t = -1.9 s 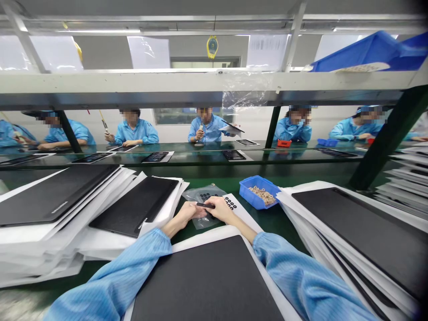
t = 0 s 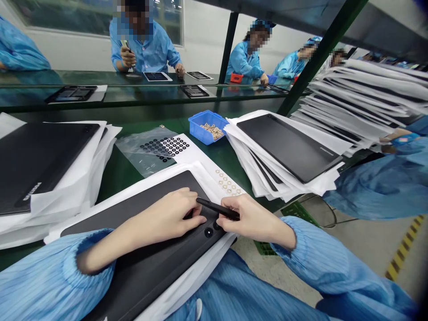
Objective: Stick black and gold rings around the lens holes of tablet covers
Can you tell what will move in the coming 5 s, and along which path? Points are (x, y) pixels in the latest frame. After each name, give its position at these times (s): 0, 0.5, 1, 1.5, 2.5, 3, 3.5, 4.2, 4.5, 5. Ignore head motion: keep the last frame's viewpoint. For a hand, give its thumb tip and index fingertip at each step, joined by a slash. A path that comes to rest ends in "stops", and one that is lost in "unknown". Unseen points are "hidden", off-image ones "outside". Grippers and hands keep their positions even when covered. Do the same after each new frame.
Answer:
black tweezers: (218, 208) (228, 187) (226, 187) (222, 188) (218, 135) (230, 146) (233, 156) (245, 178) (247, 192) (246, 194)
black tablet cover with white liner: (146, 250) (146, 250) (149, 246) (148, 247) (111, 155) (75, 157) (32, 158) stops
small gold ring: hidden hidden hidden hidden hidden hidden hidden (220, 203) (220, 212) (219, 213)
left hand: (204, 218)/(191, 222) (201, 203)/(187, 209) (182, 178)/(176, 175) (180, 177)/(172, 167) (8, 109)/(28, 130) unknown
right hand: (221, 219)/(231, 222) (219, 198)/(228, 203) (213, 206)/(225, 198) (215, 199)/(225, 203) (201, 142)/(207, 154) (222, 133)/(217, 158) (223, 155)/(228, 160) (233, 176)/(233, 185) (237, 189)/(236, 199) (236, 190)/(236, 203)

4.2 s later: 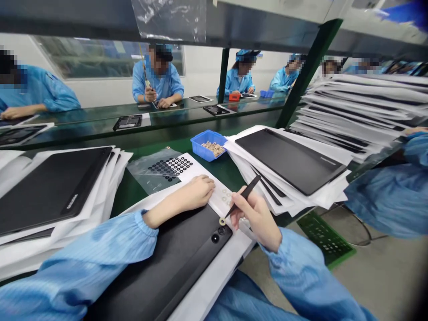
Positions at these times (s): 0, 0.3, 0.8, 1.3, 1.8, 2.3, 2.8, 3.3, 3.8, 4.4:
black tweezers: (243, 195) (249, 209) (248, 211) (251, 213) (252, 216) (256, 221) (243, 164) (257, 179) (250, 217) (248, 216)
small gold ring: (222, 221) (224, 231) (223, 232) (223, 233) (224, 230) (223, 232) stops
left hand: (213, 191)/(216, 196) (204, 241)/(219, 235) (203, 244)/(223, 241) (204, 244)/(223, 237) (202, 246)/(225, 234) (205, 241)/(222, 234) (208, 239)/(213, 242) stops
right hand: (231, 193)/(234, 203) (238, 206)/(238, 217) (238, 207)/(239, 221) (236, 211)/(239, 221) (245, 213)/(242, 220) (240, 220)/(239, 225) (228, 171)/(230, 177) (240, 180)/(244, 181) (234, 215)/(237, 224) (228, 214)/(235, 224)

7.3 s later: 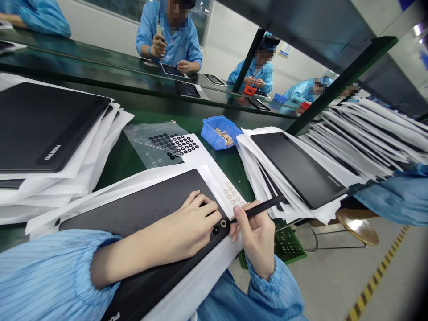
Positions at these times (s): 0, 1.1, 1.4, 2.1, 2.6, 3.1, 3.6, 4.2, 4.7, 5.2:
black tweezers: (257, 210) (236, 114) (174, 135) (174, 139) (173, 137) (175, 145) (173, 146) (178, 139) (227, 188) (236, 203)
clear plastic sheet of black rings: (155, 144) (155, 144) (155, 144) (160, 138) (160, 136) (158, 133) (159, 133) (158, 137) (155, 141) (155, 141)
left hand: (209, 226)/(213, 231) (210, 227)/(210, 231) (152, 146)/(150, 147) (157, 135)/(157, 138) (159, 138)/(163, 140) (161, 142)/(164, 144) (163, 144)/(165, 146) (165, 149)/(164, 152) (172, 164)/(159, 170) (208, 211)/(197, 218)
right hand: (234, 207)/(239, 219) (232, 117)/(231, 118) (174, 141)/(179, 141) (166, 145)/(172, 149) (164, 140)/(172, 146) (168, 148)/(174, 153) (168, 150)/(175, 157) (168, 145)/(174, 151) (217, 207)/(219, 210) (227, 222)/(228, 224)

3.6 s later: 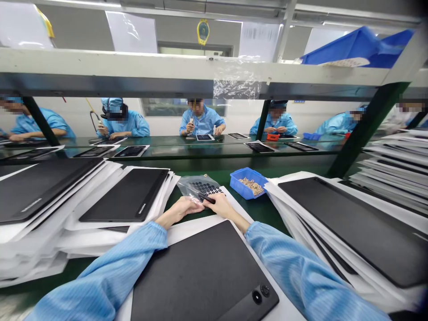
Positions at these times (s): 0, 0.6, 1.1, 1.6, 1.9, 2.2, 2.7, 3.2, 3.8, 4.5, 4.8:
black tweezers: (209, 199) (212, 193) (259, 241) (275, 262) (271, 262) (259, 260) (282, 245) (308, 284) (308, 281) (292, 236) (232, 194)
left hand: (201, 197)/(203, 199) (202, 201)/(202, 204) (208, 216)/(199, 221) (245, 269)/(234, 276) (245, 270)/(235, 278) (244, 271)/(235, 278) (251, 274)/(250, 280) (246, 280)/(267, 294) (247, 281)/(266, 293) (249, 274)/(260, 287) (249, 282)/(260, 292)
right hand: (204, 202)/(210, 208) (205, 198)/(209, 203) (251, 262)/(255, 267) (268, 286)/(270, 290) (270, 287)/(270, 292) (270, 285)/(276, 289) (268, 243)/(274, 268) (291, 268)/(292, 286) (286, 265)/(289, 283) (270, 228)/(279, 241) (220, 195)/(226, 200)

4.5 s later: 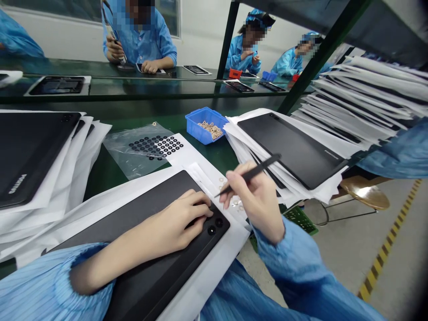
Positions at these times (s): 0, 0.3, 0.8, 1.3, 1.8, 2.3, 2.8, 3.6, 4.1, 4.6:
black tweezers: (249, 175) (183, 139) (136, 152) (187, 157) (189, 155) (199, 144) (233, 153) (243, 172) (266, 223) (265, 225)
black tablet cover with white liner: (144, 243) (144, 243) (144, 243) (160, 236) (161, 237) outside outside (94, 129) stops
black tablet cover with white liner: hidden hidden hidden hidden hidden (165, 243) (165, 243) (165, 243) (154, 245) (145, 241)
small gold ring: hidden hidden hidden hidden hidden hidden hidden (222, 188) (232, 242) (231, 244)
left hand: (203, 217)/(214, 224) (203, 224)/(214, 227) (203, 226)/(212, 225) (159, 176)/(162, 176) (164, 168)/(159, 183) outside unknown
right hand: (226, 171)/(234, 182) (166, 142)/(175, 148) (132, 162)/(137, 160) (181, 165)/(194, 171) (174, 163)/(181, 168) (185, 139)/(193, 151) (222, 135)/(220, 162) (233, 168)/(234, 175) (255, 218)/(252, 228) (252, 221)/(252, 230)

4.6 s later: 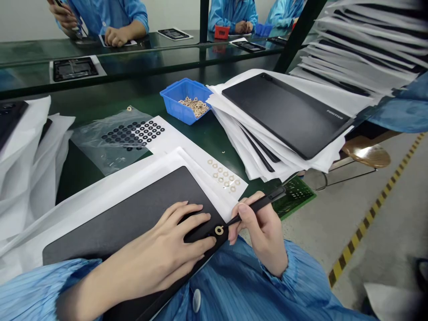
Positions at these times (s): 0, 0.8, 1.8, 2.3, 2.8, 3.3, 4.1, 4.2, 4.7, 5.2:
black tweezers: (256, 206) (258, 206) (260, 214) (260, 222) (215, 71) (143, 117) (137, 130) (136, 133) (123, 144) (121, 144)
black tablet cover with white liner: (134, 236) (136, 237) (133, 237) (135, 239) (143, 244) (139, 238) stops
clear plastic sheet of black rings: (112, 139) (112, 139) (112, 139) (112, 139) (112, 139) (112, 139) (115, 129) (116, 131) (106, 131) (105, 132)
small gold ring: (219, 230) (219, 230) (219, 229) (220, 236) (194, 96) hidden hidden hidden hidden hidden
left hand: (198, 249)/(218, 244) (200, 247)/(218, 234) (203, 246)/(220, 228) (205, 250)/(216, 231) (203, 248)/(211, 241) (124, 155)/(128, 158) (104, 137)/(112, 139) (113, 138)/(120, 139) (127, 147)/(122, 144) (129, 150)/(122, 146)
right hand: (241, 205)/(242, 213) (235, 208)/(239, 218) (241, 215)/(239, 218) (241, 225)/(240, 232) (202, 75)/(204, 80) (143, 120)/(148, 123) (128, 136)/(138, 141) (129, 137)/(137, 142) (131, 147)/(124, 146) (131, 148)/(129, 147)

